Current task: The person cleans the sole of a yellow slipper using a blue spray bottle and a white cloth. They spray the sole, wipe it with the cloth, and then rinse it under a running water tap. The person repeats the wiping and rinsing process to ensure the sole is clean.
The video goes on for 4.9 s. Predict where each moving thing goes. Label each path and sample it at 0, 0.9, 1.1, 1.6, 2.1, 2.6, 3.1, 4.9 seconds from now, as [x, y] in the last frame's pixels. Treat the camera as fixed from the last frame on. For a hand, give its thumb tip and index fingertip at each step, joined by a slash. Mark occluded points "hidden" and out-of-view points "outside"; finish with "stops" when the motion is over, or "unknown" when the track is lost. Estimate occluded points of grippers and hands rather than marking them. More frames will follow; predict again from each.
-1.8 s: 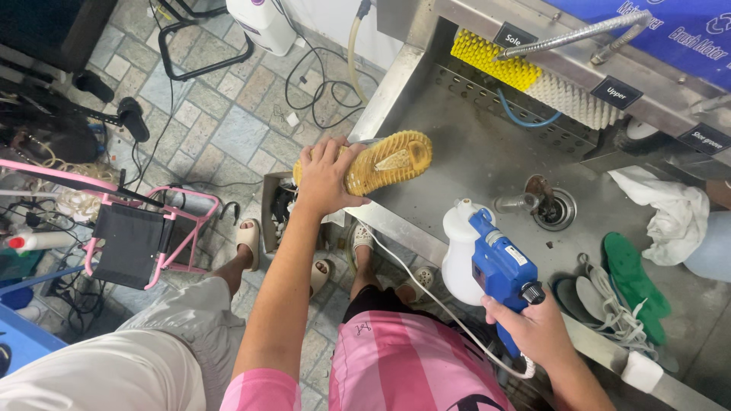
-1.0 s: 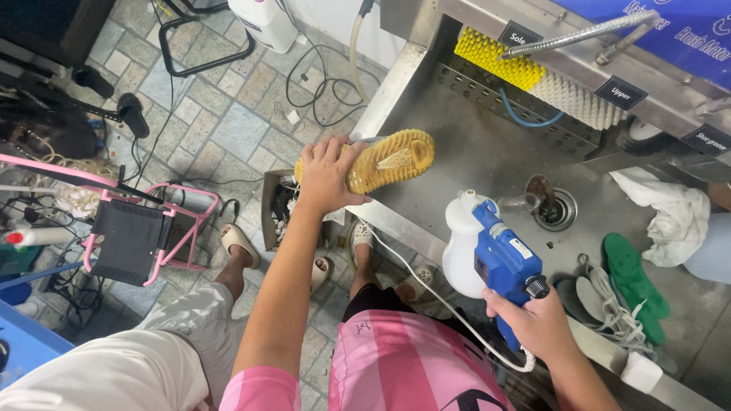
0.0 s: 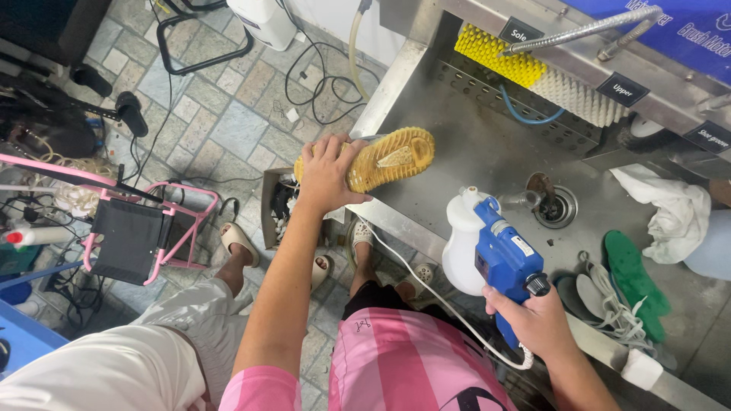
yellow-soled shoe: [370, 162] [370, 162] [370, 162] [368, 162] [369, 161] [371, 162] [370, 162] [404, 122]
blue spray gun with white tank: [496, 250] [494, 257] [494, 255] [493, 256] [492, 255] [493, 255] [495, 246] outside
left hand: [368, 203]/[363, 142] [368, 202]/[361, 141] [367, 202]/[361, 140] [367, 202]/[362, 141] [367, 202]/[362, 142] [367, 203]/[362, 142] [365, 195]/[357, 141] [372, 163]/[379, 92]
right hand: [490, 293]/[491, 288] [488, 298]/[489, 287] [488, 297]/[488, 283] [487, 299]/[487, 286] [486, 297]/[487, 285] [484, 295]/[485, 289] [486, 288]/[487, 274] outside

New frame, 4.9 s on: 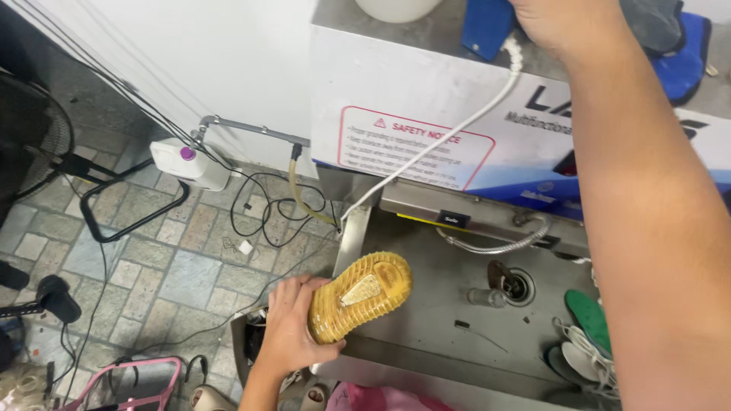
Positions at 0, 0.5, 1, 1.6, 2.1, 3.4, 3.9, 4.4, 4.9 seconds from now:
yellow-soled shoe: [354, 299] [374, 279] [395, 281] [412, 297] [410, 288] [428, 301] [452, 290] [438, 261] [436, 259]
blue spray gun with white tank: [480, 23] [452, 37] hidden hidden hidden hidden hidden hidden hidden
left hand: [338, 346]/[324, 282] [353, 321]/[346, 259] [383, 324]/[369, 266] [394, 226]/[413, 234] [396, 202]/[412, 202] [397, 236]/[421, 236] [389, 254]/[406, 243] [381, 234]/[393, 226] [384, 239]/[394, 229]
right hand: [483, 1]/outside [569, 152]/[583, 148] [562, 286]/[575, 294] [419, 270]/[412, 260] [431, 258]/[423, 241] [446, 309]/[438, 259] [517, 317]/[481, 284] [448, 262]/[443, 255] [448, 261]/[444, 254]

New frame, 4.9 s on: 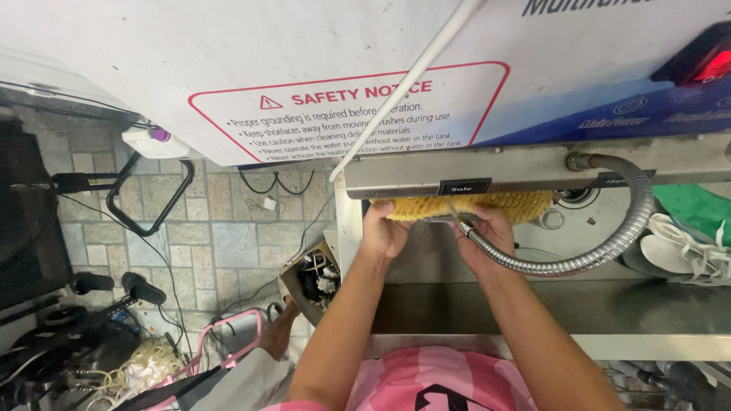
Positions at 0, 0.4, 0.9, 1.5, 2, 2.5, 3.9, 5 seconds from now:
yellow-soled shoe: [463, 208] [461, 199] [456, 203] [466, 206] [468, 211] [509, 253] [419, 198] [428, 217]
left hand: [392, 200]/[403, 180] [384, 185]/[400, 168] [380, 190]/[396, 170] [395, 204]/[407, 178] [404, 228]/[411, 192] [499, 266]/[499, 230] [388, 202]/[396, 179] [414, 242]/[415, 224]
right hand: [478, 205]/[473, 197] [473, 193]/[471, 185] [470, 200]/[466, 188] [482, 211]/[478, 192] [491, 225]/[482, 197] [529, 276]/[512, 224] [490, 182]/[478, 167] [499, 191]/[470, 178]

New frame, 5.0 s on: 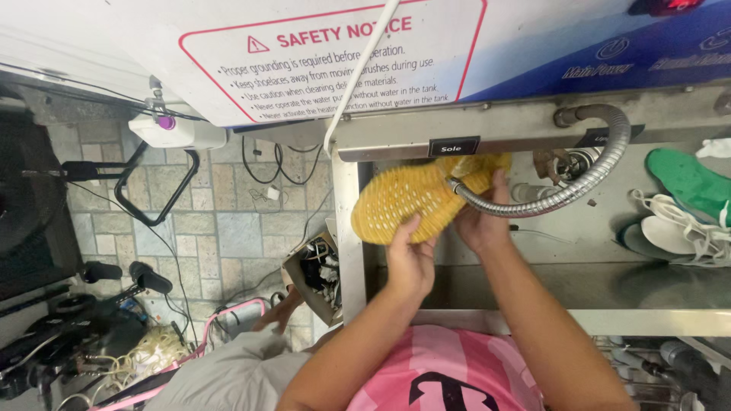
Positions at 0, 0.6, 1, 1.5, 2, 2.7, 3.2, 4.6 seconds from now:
yellow-soled shoe: [428, 196] [429, 188] [432, 192] [436, 192] [447, 208] [447, 219] [429, 202] [443, 250]
left hand: [413, 221]/[415, 205] [425, 184]/[423, 172] [432, 183]/[429, 175] [436, 186]/[436, 180] [447, 233]/[444, 221] [452, 254]/[448, 236] [429, 213]/[427, 204] [400, 298]/[406, 267]
right hand: [500, 170]/[471, 158] [466, 126]/[439, 115] [453, 121]/[425, 115] [462, 125]/[431, 119] [466, 165]/[435, 161] [463, 175]/[428, 170] [437, 145]/[404, 143] [528, 198]/[481, 188]

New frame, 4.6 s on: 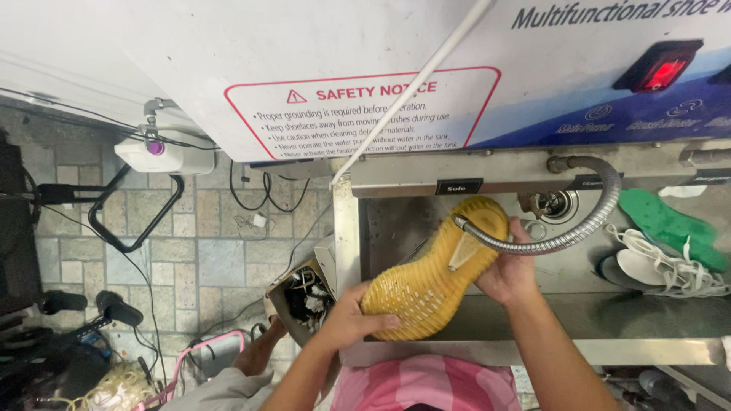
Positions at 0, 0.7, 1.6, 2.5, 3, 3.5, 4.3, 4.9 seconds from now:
yellow-soled shoe: [436, 272] [399, 222] [389, 217] [393, 230] [392, 220] [383, 207] [480, 257] [529, 259]
left hand: [396, 320]/[400, 288] [329, 222]/[346, 208] [347, 229]/[342, 210] [355, 254]/[352, 230] [358, 236]/[353, 213] [358, 212]/[350, 193] [403, 255]/[391, 228] [519, 301]/[511, 221]
right hand: [517, 221]/[471, 211] [454, 225]/[451, 198] [438, 207]/[443, 185] [441, 222]/[443, 189] [446, 205]/[450, 183] [446, 185]/[447, 178] [516, 291]/[536, 225] [540, 282]/[561, 219]

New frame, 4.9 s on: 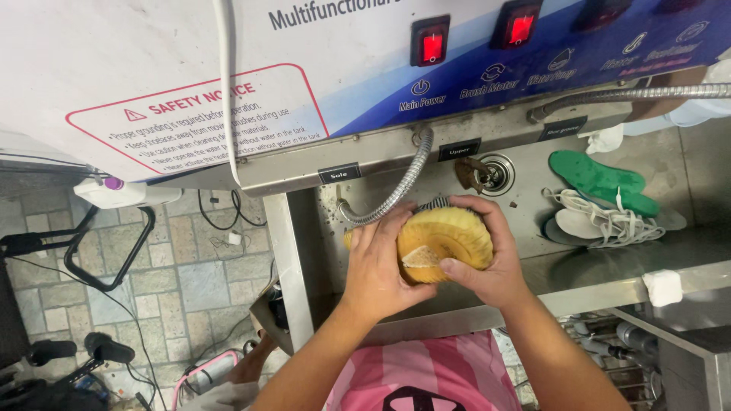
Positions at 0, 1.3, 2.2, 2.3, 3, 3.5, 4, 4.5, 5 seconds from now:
yellow-soled shoe: [434, 244] [373, 239] [370, 233] [372, 235] [374, 230] [379, 239] stops
small clear bottle: [450, 207] [450, 207] [450, 207] [450, 207] [450, 207] [450, 207] [468, 208] [441, 227] [405, 210]
left hand: [435, 285]/[408, 211] [358, 201]/[361, 195] [359, 216]/[350, 198] [360, 210]/[354, 195] [383, 264]/[346, 203] [399, 266]/[355, 221] [403, 261]/[357, 214] [378, 225]/[367, 210] [379, 221]/[372, 209]
right hand: [445, 264]/[458, 202] [353, 218]/[359, 190] [357, 233]/[363, 195] [356, 229]/[363, 196] [372, 245]/[388, 193] [447, 247]/[449, 204] [457, 221]/[457, 197] [438, 251]/[441, 210] [407, 235]/[417, 199]

